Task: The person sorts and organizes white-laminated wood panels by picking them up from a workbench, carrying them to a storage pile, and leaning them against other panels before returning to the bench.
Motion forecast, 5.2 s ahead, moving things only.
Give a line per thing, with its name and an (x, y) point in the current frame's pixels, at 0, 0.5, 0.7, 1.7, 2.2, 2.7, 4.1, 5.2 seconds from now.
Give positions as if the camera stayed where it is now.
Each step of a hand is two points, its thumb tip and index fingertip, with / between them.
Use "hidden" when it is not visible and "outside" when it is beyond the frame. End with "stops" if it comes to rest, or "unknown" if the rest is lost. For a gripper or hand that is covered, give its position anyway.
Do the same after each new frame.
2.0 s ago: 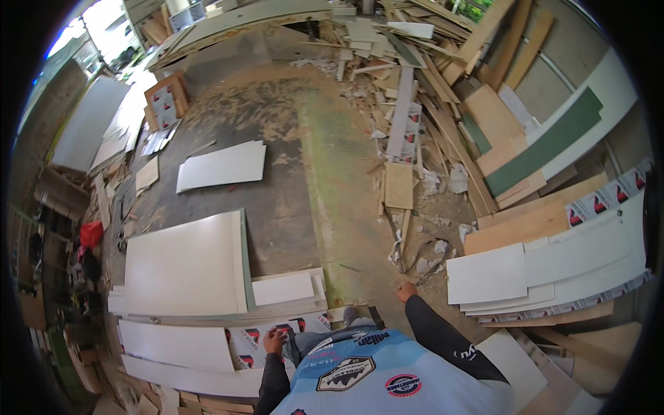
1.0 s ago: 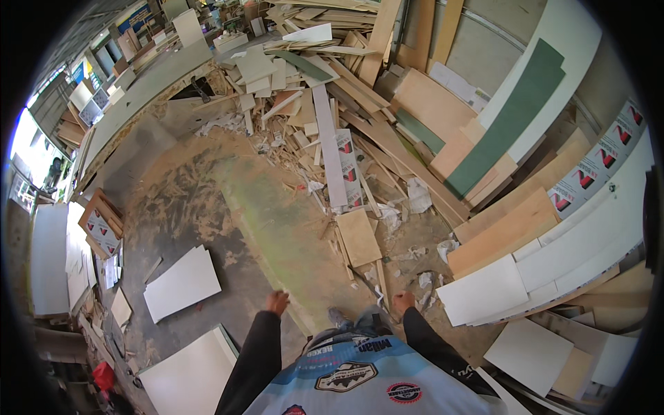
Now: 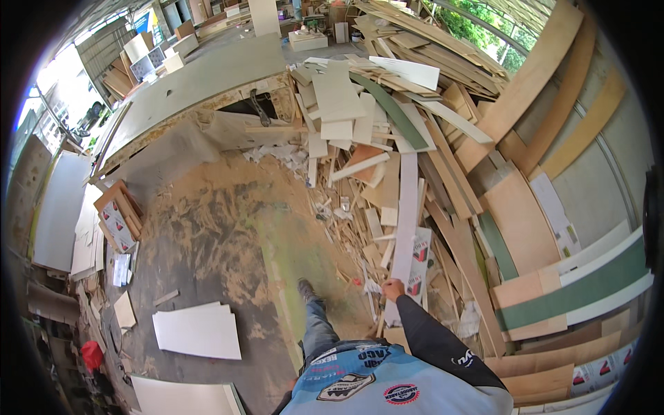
wide white laminated panel: hidden hidden hidden (314, 94) (314, 94) (314, 94) (314, 94) (322, 83)
notched cream panel: (337, 127) (337, 127) (337, 127) (337, 127) (337, 127) (343, 125) (356, 72) (356, 72)
left hand: (296, 373)/(298, 374) (246, 261)/(244, 262) (251, 182)/(251, 185) (285, 74)/(284, 70) (289, 72)/(287, 65) stops
right hand: (382, 285)/(381, 288) (346, 237)/(344, 239) (343, 223)/(343, 226) (284, 114)/(282, 117) (263, 92)/(257, 93) (325, 152)/(325, 160) (372, 126)/(371, 130) (344, 106)/(340, 107)

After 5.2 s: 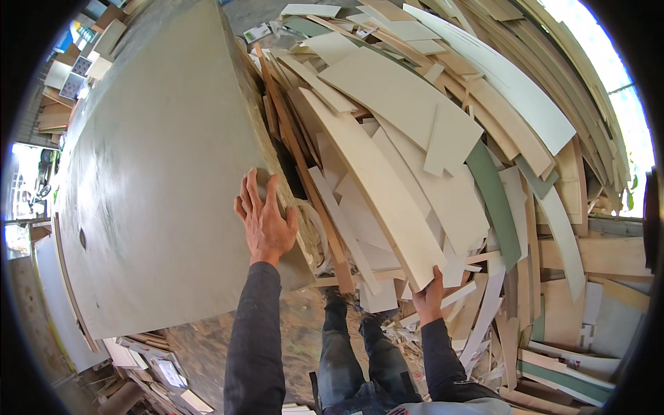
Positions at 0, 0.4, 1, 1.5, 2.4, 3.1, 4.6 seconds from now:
wide white laminated panel: (379, 189) (385, 174) (398, 217) (505, 263) (137, 338) (103, 313) (87, 303)
left hand: (286, 209)/(277, 178) (286, 209)/(275, 178) (289, 201)/(277, 174) (268, 213)/(271, 184) (140, 362)/(135, 357) (111, 332)/(111, 330) (91, 324)/(90, 319)
right hand: (434, 266)/(426, 264) (446, 263)/(436, 257) (443, 294)/(445, 294) outside/(481, 405) (192, 349)/(194, 337) (123, 318)/(123, 308) (129, 327)/(131, 319)

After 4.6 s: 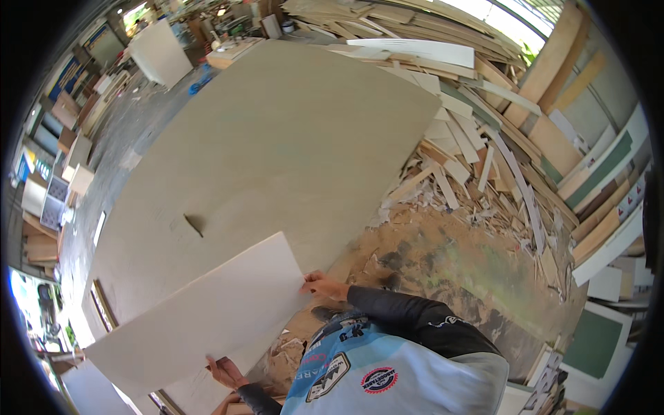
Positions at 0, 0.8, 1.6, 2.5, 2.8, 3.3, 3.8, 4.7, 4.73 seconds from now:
wide white laminated panel: (202, 316) (401, 184) (470, 160) (457, 108) stops
narrow white laminated panel: (451, 175) (451, 175) (451, 175) (451, 175) (451, 175) (451, 174) (465, 194) (532, 163) (532, 160)
left hand: (210, 361)/(204, 355) (403, 209)/(397, 195) (460, 156)/(460, 159) (415, 113)/(409, 103) (420, 109)/(415, 102) (420, 107)/(418, 100) (416, 107)/(413, 99) (438, 247)/(436, 247) (440, 254)/(438, 253)
right hand: (300, 291)/(295, 286) (475, 242)/(462, 241) (505, 233)/(494, 229) (488, 147)/(480, 146) (471, 179)/(468, 181) (460, 185)/(459, 188) (497, 226)/(496, 227) (555, 184)/(554, 187) (557, 182)/(555, 185)

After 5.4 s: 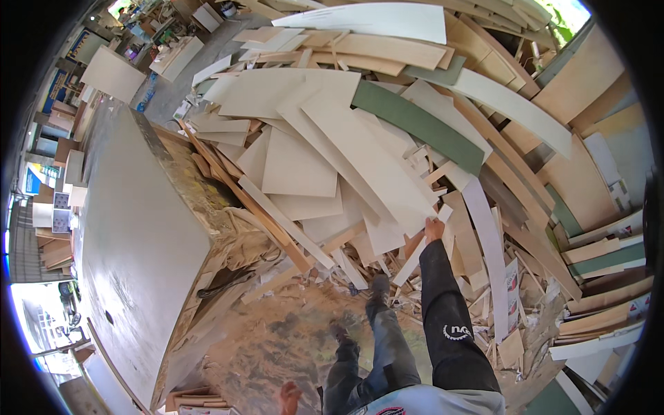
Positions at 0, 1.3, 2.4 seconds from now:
narrow white laminated panel: (363, 168) (339, 159) (339, 159)
left hand: (297, 390)/(293, 384) (301, 338)/(297, 329) unknown
right hand: (427, 217)/(427, 218) (393, 264)/(395, 265) (381, 327)/(385, 323)

